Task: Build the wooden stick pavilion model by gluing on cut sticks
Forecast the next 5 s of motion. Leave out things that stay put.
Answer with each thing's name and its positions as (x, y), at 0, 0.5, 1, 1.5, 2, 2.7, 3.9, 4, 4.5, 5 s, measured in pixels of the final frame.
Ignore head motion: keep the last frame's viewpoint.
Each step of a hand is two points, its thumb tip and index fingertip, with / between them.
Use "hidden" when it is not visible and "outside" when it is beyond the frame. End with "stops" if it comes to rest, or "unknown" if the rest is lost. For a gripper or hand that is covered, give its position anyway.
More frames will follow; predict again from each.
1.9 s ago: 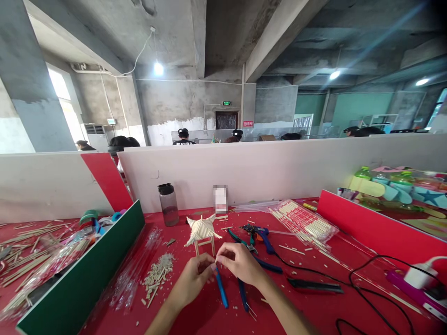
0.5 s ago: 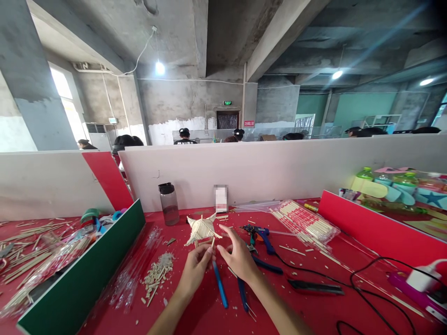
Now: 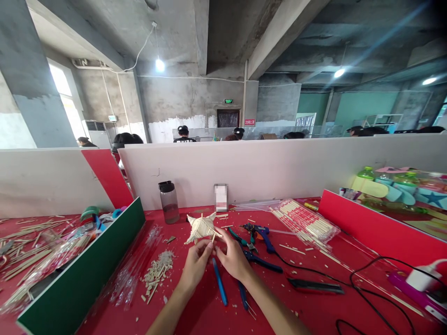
right hand: (217, 247)/(214, 228) (217, 246)/(213, 228) (216, 246)/(213, 228) (217, 246)/(213, 228) (217, 245)/(213, 228) (224, 242)/(218, 226) (243, 270)/(245, 247) (245, 265)/(246, 249) (242, 268)/(244, 248) (218, 274)/(221, 269)

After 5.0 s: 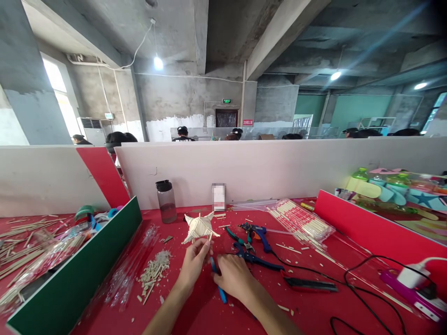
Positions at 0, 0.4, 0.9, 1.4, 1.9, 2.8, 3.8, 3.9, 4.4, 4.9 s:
blue marker pen: (219, 284) (217, 266) (223, 257) (225, 261) (227, 265) (236, 227) (225, 243) stops
translucent pen cap: (212, 262) (213, 260) (218, 254) (212, 270) (214, 276) stops
right hand: (215, 273)/(218, 268) (219, 265)/(219, 262) (221, 254)/(221, 258) (214, 271)/(217, 271) (225, 272)/(223, 261) (228, 234)/(222, 234) (220, 241)/(217, 241) stops

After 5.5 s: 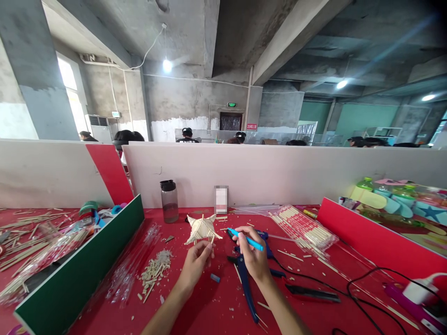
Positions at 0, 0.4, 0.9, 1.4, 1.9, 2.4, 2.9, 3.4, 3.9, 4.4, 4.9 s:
blue marker pen: (246, 239) (252, 237) (249, 262) (238, 279) (230, 275) (226, 275) (226, 279) (227, 277) (224, 275) (217, 280) (215, 277)
translucent pen cap: (215, 278) (215, 278) (215, 278) (215, 278) (214, 280) (210, 296) (209, 297) (209, 293) (212, 288) (213, 296) (213, 295)
short wooden stick: (212, 241) (214, 256) (217, 262) (218, 265) (217, 264) (213, 257) (210, 284) (211, 278) (209, 270) (207, 267) (205, 265)
left hand: (214, 243)/(216, 250) (216, 258)/(212, 269) (220, 266)/(216, 275) (221, 267)/(216, 276) (221, 268)/(215, 274) (217, 262)/(211, 270) (210, 288)/(204, 294) (214, 284)/(207, 287) (211, 276)/(205, 282) (211, 271)/(206, 279) (209, 269)/(204, 276)
right hand: (240, 234)/(236, 233) (245, 232)/(244, 238) (244, 262)/(244, 261) (237, 275)/(237, 271) (227, 269)/(227, 268) (222, 268)/(222, 269) (224, 271)/(225, 272) (224, 268)/(224, 270) (212, 283)/(210, 283) (209, 290)/(210, 293) (206, 288)/(208, 291)

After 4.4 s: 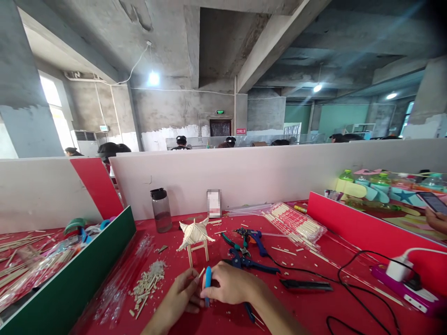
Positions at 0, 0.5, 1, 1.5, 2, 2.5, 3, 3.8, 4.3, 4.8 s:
blue marker pen: (208, 281) (206, 279) (205, 299) (206, 287) stops
translucent pen cap: (207, 301) (207, 300) (214, 294) (220, 288) (224, 287) stops
left hand: (204, 275)/(201, 285) (202, 273)/(199, 282) (200, 271)/(196, 280) (197, 268)/(195, 279) (202, 271)/(200, 282) (206, 275)/(203, 289) (204, 271)/(201, 283) (205, 275)/(205, 288) (204, 273)/(201, 289) (204, 271)/(203, 281)
right hand: (204, 295)/(205, 299) (200, 294)/(204, 298) (212, 325)/(214, 309) (209, 306)/(214, 290) (215, 276)/(212, 272) (210, 266)/(203, 260) (222, 256)/(220, 260) (212, 267)/(211, 271) (217, 269)/(219, 273) (233, 255)/(224, 259)

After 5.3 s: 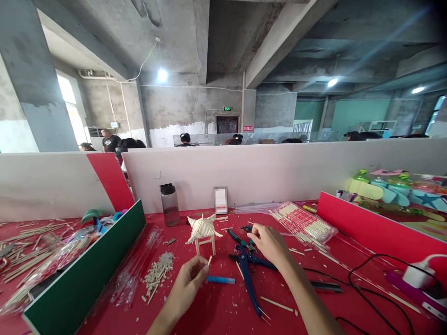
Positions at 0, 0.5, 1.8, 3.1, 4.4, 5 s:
short wooden stick: (210, 261) (209, 261) (185, 245) (163, 251) (192, 253) (201, 261)
dark blue-handled cutting pliers: (245, 263) (245, 263) (245, 263) (249, 267) (232, 271) (228, 271)
left hand: (212, 265)/(210, 272) (212, 265)/(209, 274) (187, 250)/(186, 254) (160, 254)/(157, 259) (191, 258)/(194, 248) (204, 262)/(206, 254)
right hand: (250, 234)/(255, 238) (253, 232)/(248, 225) (231, 261)/(227, 259) (241, 269)/(251, 250) (232, 269)/(225, 265) (227, 270)/(224, 268)

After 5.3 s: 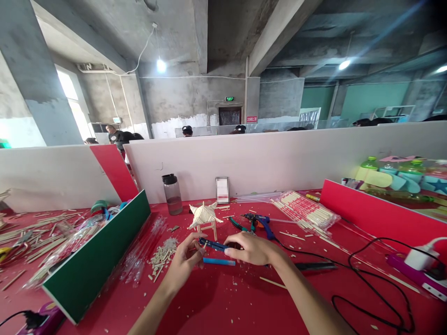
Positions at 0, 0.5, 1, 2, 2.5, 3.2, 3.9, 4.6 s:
short wooden stick: (201, 246) (202, 245) (198, 245) (202, 248) (203, 247) (210, 272) stops
left hand: (207, 247)/(208, 237) (207, 249)/(208, 241) (202, 249)/(205, 242) (205, 251)/(208, 246) (206, 249)/(209, 244) (203, 247)/(210, 245) (206, 251)/(205, 259) (204, 250)/(206, 255)
right hand: (225, 252)/(225, 253) (225, 253)/(225, 253) (219, 248)/(222, 251) (222, 248)/(230, 251) (222, 247)/(231, 248) (222, 249)/(232, 246) (220, 258)/(231, 251) (225, 248)/(235, 246)

